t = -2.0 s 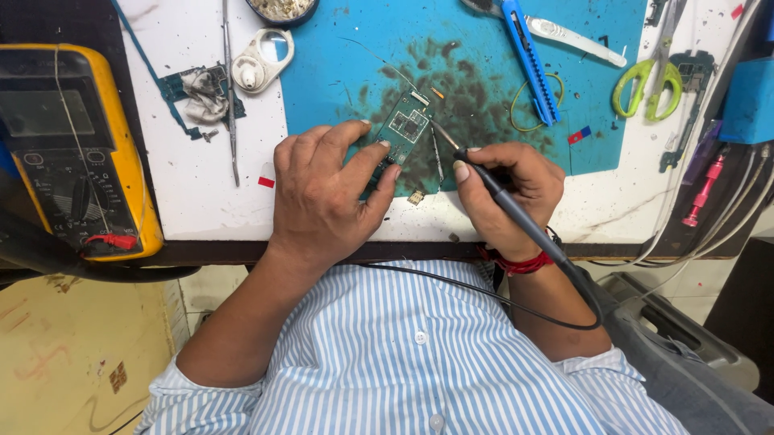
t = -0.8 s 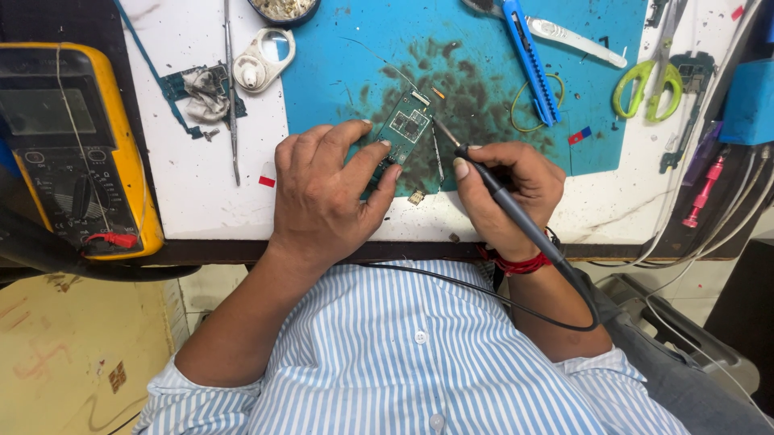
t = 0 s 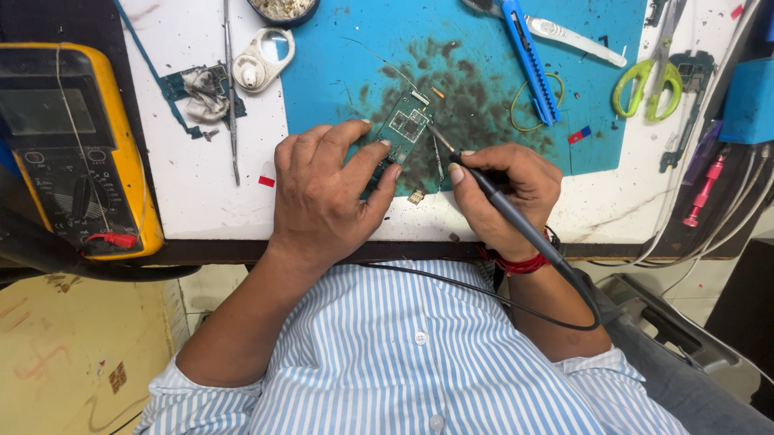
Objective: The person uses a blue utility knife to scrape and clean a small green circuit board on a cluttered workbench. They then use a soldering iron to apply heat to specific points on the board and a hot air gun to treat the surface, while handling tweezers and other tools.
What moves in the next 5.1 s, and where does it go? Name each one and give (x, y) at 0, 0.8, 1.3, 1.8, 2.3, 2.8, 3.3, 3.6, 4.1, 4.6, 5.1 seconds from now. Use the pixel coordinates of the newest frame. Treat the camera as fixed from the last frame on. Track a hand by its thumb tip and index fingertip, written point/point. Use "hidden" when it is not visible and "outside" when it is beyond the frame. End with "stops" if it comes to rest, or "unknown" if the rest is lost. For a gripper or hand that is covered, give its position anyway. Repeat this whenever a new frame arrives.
small green circuit board: (398, 135) (398, 135) (397, 136) (399, 136) (397, 136) (399, 135) (407, 141) (392, 148) stops
dark grey soldering iron: (512, 213) (511, 211) (505, 218) (504, 220) (513, 209) (499, 215) (506, 204) (508, 208) (490, 211) (480, 215) (483, 216)
left hand: (394, 172)/(380, 144) (394, 173)/(380, 145) (394, 173)/(380, 145) (395, 173)/(381, 145) (394, 173)/(380, 145) (390, 168)/(378, 142) (405, 200)/(395, 119) (410, 182)/(391, 80) (415, 189)/(367, 97) stops
right hand: (457, 166)/(468, 157) (455, 167)/(467, 160) (454, 177)/(463, 170) (450, 178)/(463, 171) (458, 161)/(470, 154) (447, 167)/(454, 144) (478, 165)/(497, 106) (467, 161)/(472, 131) (438, 168)/(451, 154) (426, 174)/(435, 167) (424, 176)/(435, 168)

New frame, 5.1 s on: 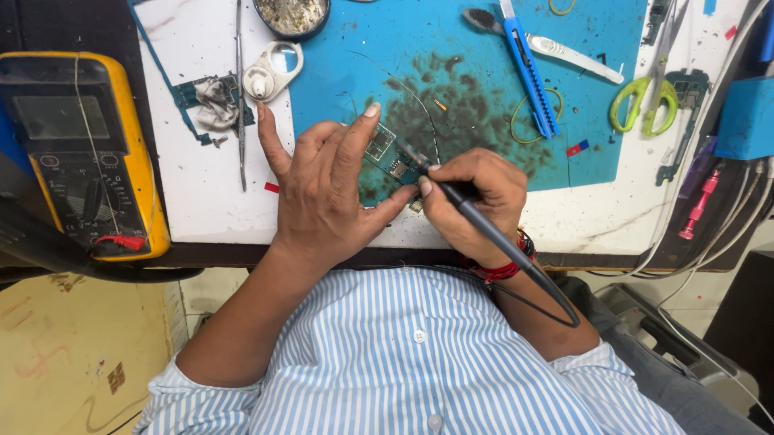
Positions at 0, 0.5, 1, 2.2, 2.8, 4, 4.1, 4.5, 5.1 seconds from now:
small green circuit board: (389, 155) (390, 154) (392, 154) (392, 156) (398, 152) (399, 125) stops
dark grey soldering iron: (483, 222) (477, 227) (474, 233) (474, 234) (505, 213) (479, 233) (476, 235) (477, 231) (479, 238)
left hand: (417, 192)/(371, 110) (418, 190)/(371, 108) (413, 191)/(371, 108) (411, 191)/(371, 109) (377, 167)/(373, 117) (387, 170)/(369, 112) stops
right hand: (425, 183)/(437, 175) (423, 189)/(433, 179) (421, 194)/(430, 185) (418, 201)/(426, 192) (461, 171)/(475, 158) (425, 192)/(440, 186) stops

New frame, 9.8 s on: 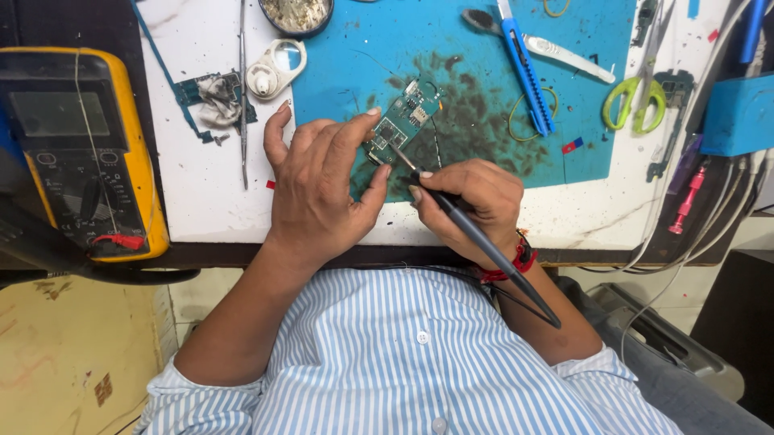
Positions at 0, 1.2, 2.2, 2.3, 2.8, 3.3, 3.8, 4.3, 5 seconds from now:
small green circuit board: (402, 123) (405, 123) (405, 123) (405, 123) (405, 123) (405, 121) (404, 122) (405, 123) (407, 143)
dark grey soldering iron: (468, 227) (471, 230) (472, 230) (469, 234) (480, 239) (480, 237) (482, 234) (484, 230) (469, 206)
left hand: (387, 169)/(372, 108) (383, 171)/(374, 109) (383, 170)/(375, 108) (384, 170)/(375, 109) (383, 169)/(375, 109) (383, 169)/(375, 108) (384, 169)/(374, 110) (396, 173)/(374, 110) (365, 151)/(373, 115)
right hand: (417, 191)/(428, 179) (413, 195)/(426, 181) (416, 197)/(427, 181) (416, 197)/(428, 182) (423, 195)/(437, 186) (426, 194)/(441, 187) (429, 189)/(442, 183) (431, 187)/(445, 182) (433, 165)/(453, 131)

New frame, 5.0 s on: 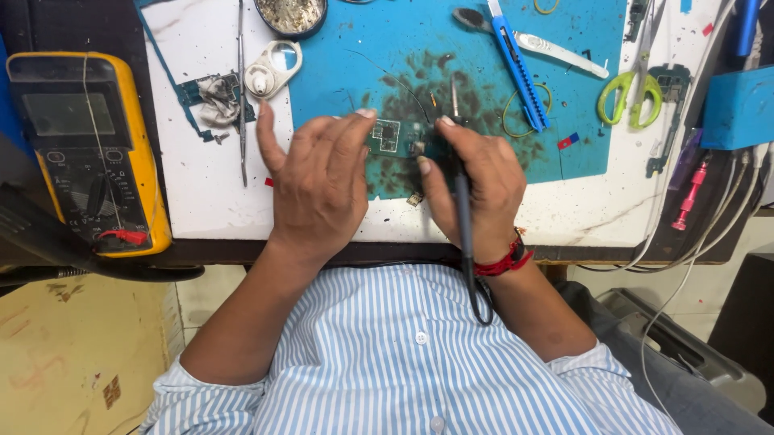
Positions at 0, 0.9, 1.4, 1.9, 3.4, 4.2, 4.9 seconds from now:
small green circuit board: (402, 139) (399, 155) (397, 153) (398, 153) (400, 148) (403, 158) (391, 159)
dark grey soldering iron: (463, 199) (486, 220) (483, 225) (483, 229) (472, 230) (510, 215) (488, 227)
left hand: (361, 148)/(367, 111) (407, 183)/(374, 115) (394, 177)/(377, 114) (385, 173)/(374, 111) (380, 171)/(376, 111) (387, 178)/(372, 119) (394, 184)/(367, 123)
right hand: (428, 161)/(445, 126) (433, 178)/(443, 174) (425, 185)/(437, 180) (421, 192)/(433, 186) (410, 195)/(418, 183) (462, 165)/(474, 153) (443, 176)/(456, 150)

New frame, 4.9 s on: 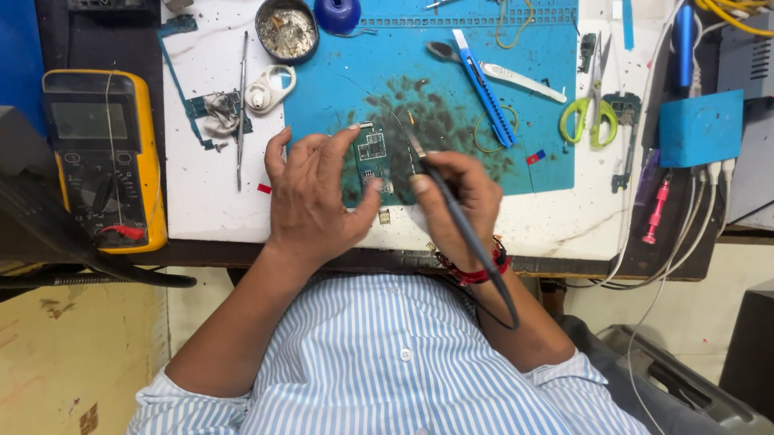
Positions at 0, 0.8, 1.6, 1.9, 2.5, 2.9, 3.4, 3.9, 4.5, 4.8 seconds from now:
small green circuit board: (374, 160) (356, 149) (359, 142) stops
dark grey soldering iron: (462, 221) (451, 231) (454, 222) (453, 222) (451, 220) (451, 222) (449, 216) stops
left hand: (377, 184)/(353, 126) (351, 171)/(333, 127) (355, 167)/(340, 122) stops
right hand: (421, 176)/(431, 153) (411, 190)/(420, 183) (412, 183)/(421, 176) (411, 181)/(420, 174) (410, 180)/(419, 171) (408, 180)/(417, 169) stops

